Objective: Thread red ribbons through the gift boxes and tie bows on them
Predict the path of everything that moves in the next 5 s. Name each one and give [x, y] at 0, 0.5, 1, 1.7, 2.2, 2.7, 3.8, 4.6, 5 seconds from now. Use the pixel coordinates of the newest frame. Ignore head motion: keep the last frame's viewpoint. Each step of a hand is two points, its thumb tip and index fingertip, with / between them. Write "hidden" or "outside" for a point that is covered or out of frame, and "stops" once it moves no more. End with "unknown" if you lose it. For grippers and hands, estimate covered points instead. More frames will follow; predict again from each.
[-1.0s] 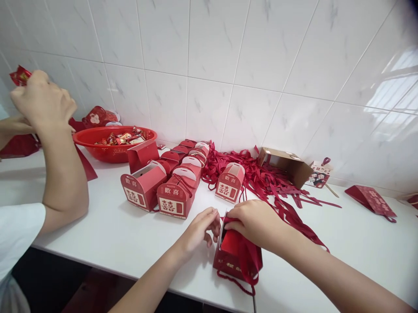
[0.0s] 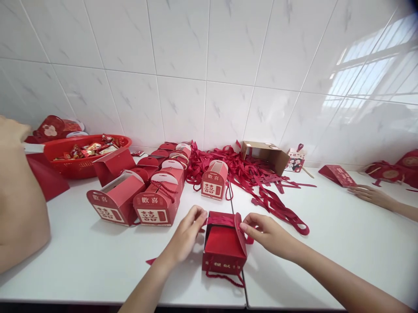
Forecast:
red satin ribbon: [223, 221] [225, 232] [225, 230] [224, 232] [225, 228] [219, 225] [248, 223] [253, 216] [254, 217]
left hand: [206, 212]/[203, 222] [205, 222]/[192, 239] [203, 229]/[184, 247] [168, 242]/[148, 256] [185, 263]/[190, 268] [182, 240]/[187, 234] [208, 169]/[207, 165] [230, 155]/[230, 156] [226, 157]/[232, 157]
right hand: [239, 223]/[245, 233] [241, 227]/[249, 231] [239, 227]/[244, 227] [274, 234]/[293, 233] [277, 246]/[269, 245] [267, 221]/[257, 218] [289, 169]/[283, 172] [273, 152]/[265, 156] [272, 149]/[264, 154]

